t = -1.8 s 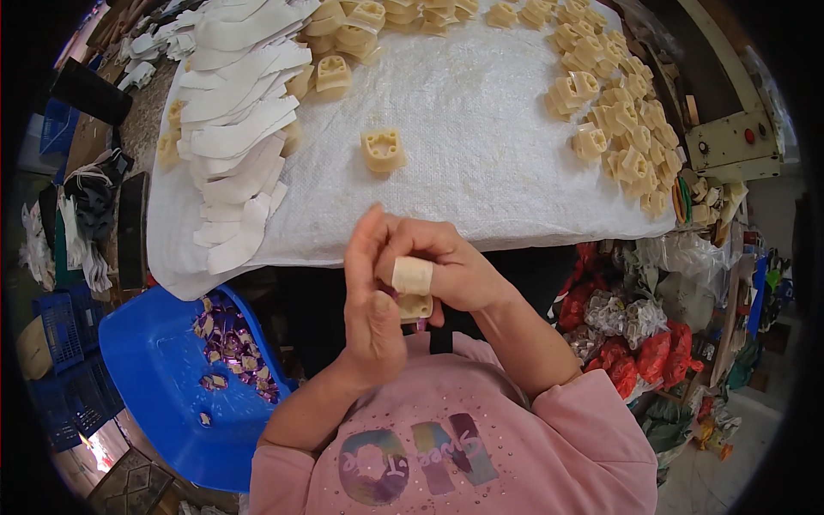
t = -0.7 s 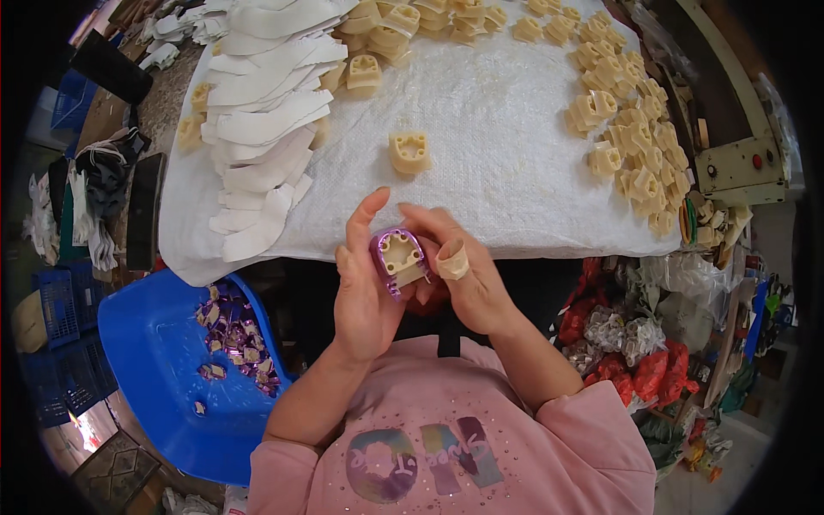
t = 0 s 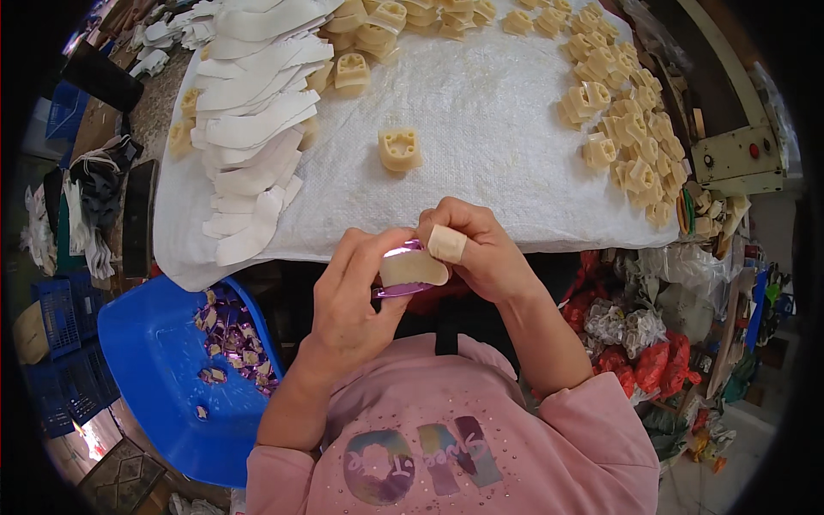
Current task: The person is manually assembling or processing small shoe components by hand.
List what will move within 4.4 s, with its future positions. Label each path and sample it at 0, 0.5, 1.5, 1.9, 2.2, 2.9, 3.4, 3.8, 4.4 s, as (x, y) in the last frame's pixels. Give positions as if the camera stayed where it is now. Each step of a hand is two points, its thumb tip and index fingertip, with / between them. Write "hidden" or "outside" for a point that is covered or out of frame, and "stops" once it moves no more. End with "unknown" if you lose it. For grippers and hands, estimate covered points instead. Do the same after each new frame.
purple-wrapped shoe heel: (411, 269) (412, 278) (384, 255) (385, 254) (347, 267) hidden hidden hidden hidden
purple foil strip with white back: (255, 234) (255, 234) (255, 234) (255, 234) (255, 234) (239, 217) (291, 162) (314, 222) (335, 154)
left hand: (409, 282)/(406, 235) (427, 282)/(406, 246) (412, 263)/(387, 237) (382, 272)/(374, 253) (337, 283)/(331, 267) (216, 291)/(201, 273) (250, 251)/(228, 223) (346, 258)/(362, 226) (315, 169)/(339, 129)
right hand: (430, 233)/(424, 245) (434, 246)/(423, 253) (428, 246)/(404, 218) (390, 272)/(390, 243) (363, 266)/(355, 238) (283, 232)/(270, 216) (318, 192)/(313, 174) (359, 259)/(350, 243) (398, 165)/(404, 150)

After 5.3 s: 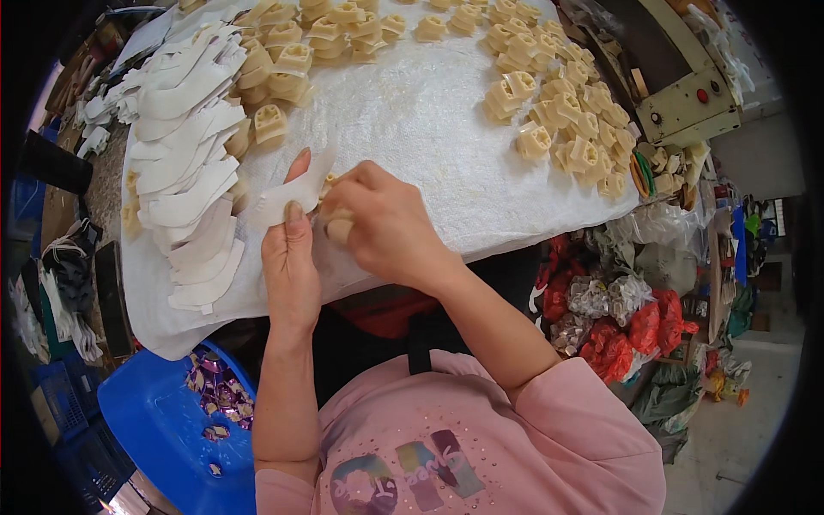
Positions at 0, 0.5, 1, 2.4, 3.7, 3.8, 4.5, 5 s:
beige plastic heel block: (379, 193) (410, 193) (348, 306) (337, 290) (296, 293) (300, 299) (367, 301) (375, 332)
purple foil strip with white back: (294, 194) (265, 231) (297, 287) (320, 303) (299, 263) (307, 262) (342, 313) (360, 340)
left hand: (290, 202)/(301, 161) (250, 239)/(270, 208) (282, 296)/(315, 263) (314, 310)/(319, 291) (306, 309)/(298, 310) (305, 312)/(300, 315) (360, 318)/(361, 309) (368, 333)/(357, 342)
right hand: (344, 218)/(335, 200) (421, 209)/(412, 180) (365, 300)/(357, 277) (367, 301)/(353, 299) (353, 338)/(347, 305) (363, 320)/(359, 290) (394, 295)/(368, 287) (378, 316)/(359, 286)

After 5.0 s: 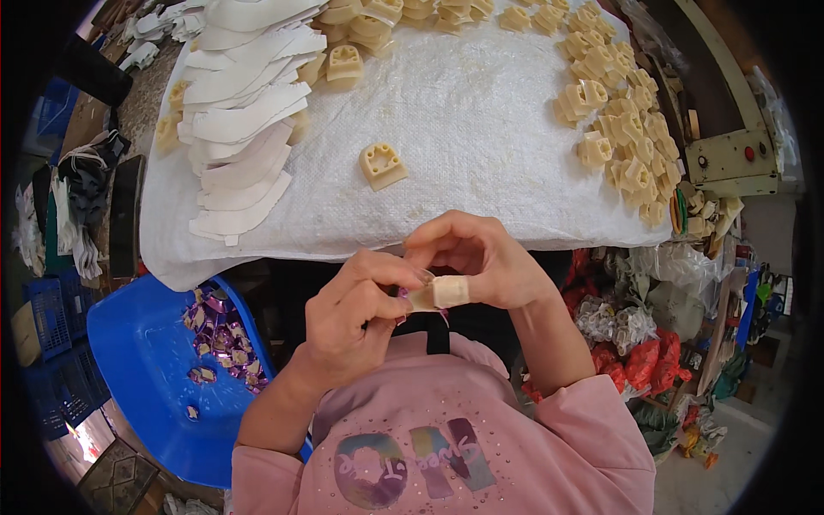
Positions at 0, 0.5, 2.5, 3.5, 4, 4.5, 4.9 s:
beige plastic heel block: (420, 295) (406, 258) (399, 275) (389, 249) (409, 269) (409, 267) (407, 260)
purple foil strip with white back: (404, 300) (375, 254) (390, 267) (386, 237) (398, 289) (413, 290) (420, 277)
left hand: (407, 297)/(397, 302) (390, 260)/(384, 250) (386, 288)/(382, 214) (416, 290)/(370, 196) (403, 280)/(402, 237) (431, 271)/(396, 243) (427, 254)/(393, 238)
right hand: (425, 280)/(408, 245) (434, 248)/(408, 220) (388, 282)/(365, 268) (393, 260)/(401, 236) (423, 242)/(418, 247) (429, 237)/(404, 241) (442, 227)/(406, 215)

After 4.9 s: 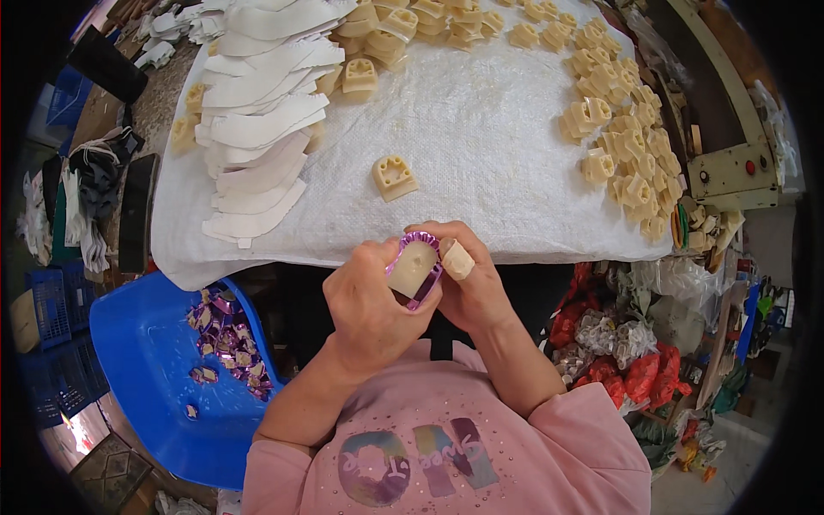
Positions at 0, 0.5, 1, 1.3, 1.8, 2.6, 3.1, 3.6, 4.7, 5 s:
beige plastic heel block: (413, 269) (400, 263) (359, 268) (222, 308) hidden hidden hidden hidden hidden hidden
purple foil strip with white back: (425, 286) (400, 260) (357, 262) (220, 303) hidden hidden hidden hidden hidden hidden
purple foil strip with white back: hidden hidden hidden hidden hidden (238, 149) (282, 196) (298, 219) (315, 221) (426, 185)
white-backed curved strip: hidden hidden hidden hidden hidden hidden (276, 204) (293, 225) (299, 234) (317, 206)
left hand: (433, 264)/(400, 248) (410, 272)/(394, 255) (363, 287)/(355, 272) (221, 316)/(210, 301) (227, 244)/(212, 216) (261, 195)/(237, 170) (257, 212)/(240, 169) (282, 214)/(289, 194) (286, 223)/(289, 207) (255, 198)/(257, 189)
right hand: (447, 238)/(413, 226) (416, 265)/(396, 239) (366, 278)/(366, 245) (329, 204)/(321, 179) (277, 123)/(262, 113) (275, 138)/(259, 132) (297, 198)/(310, 173) (331, 220)/(328, 192) (325, 242)/(314, 228) (496, 185)/(493, 177)

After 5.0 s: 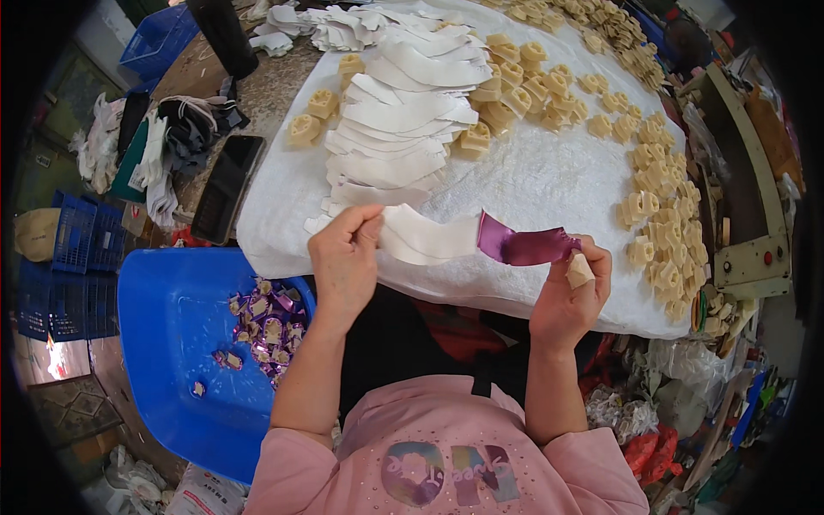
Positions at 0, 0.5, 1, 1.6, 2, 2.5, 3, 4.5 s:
beige plastic heel block: (492, 229) (492, 229) (492, 229) (519, 242) (522, 297) (516, 299) (501, 288) (490, 300)
purple foil strip with white back: (525, 245) (535, 260) (472, 256) (413, 246) (463, 266) (466, 271) (467, 274) (471, 296)
white-backed curved strip: (427, 238) (389, 214) stops
left hand: (371, 215)/(373, 206) (337, 210)/(339, 174) (453, 261)/(464, 231) (412, 249)/(434, 232) (465, 284)/(488, 260) (469, 294)/(492, 269) (456, 276)/(463, 260) (482, 305)/(478, 305)
right hand: (576, 256)/(575, 249) (566, 271)/(570, 262) (509, 273)/(511, 246) (521, 256)/(526, 226) (510, 296)/(539, 284) (507, 301)/(532, 290) (501, 302)/(513, 289) (486, 319)/(491, 300)

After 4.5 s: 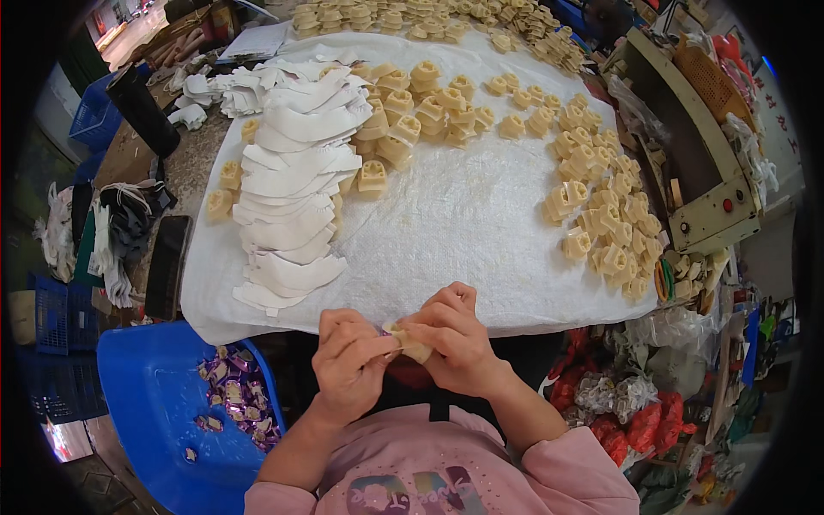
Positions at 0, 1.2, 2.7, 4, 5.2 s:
beige plastic heel block: (402, 336) (408, 331) (419, 339) (418, 368) (389, 333)
purple foil strip with white back: (386, 335) hidden hidden (424, 380) (374, 333)
left hand: (399, 341)/(392, 343) (400, 345)/(398, 345) (414, 337)/(400, 327) (401, 367)/(393, 302) (358, 330)/(377, 276)
right hand: (411, 352)/(404, 336) (429, 333)/(413, 325) (422, 334)/(425, 325) (399, 346)/(393, 348) (422, 325)/(390, 301)

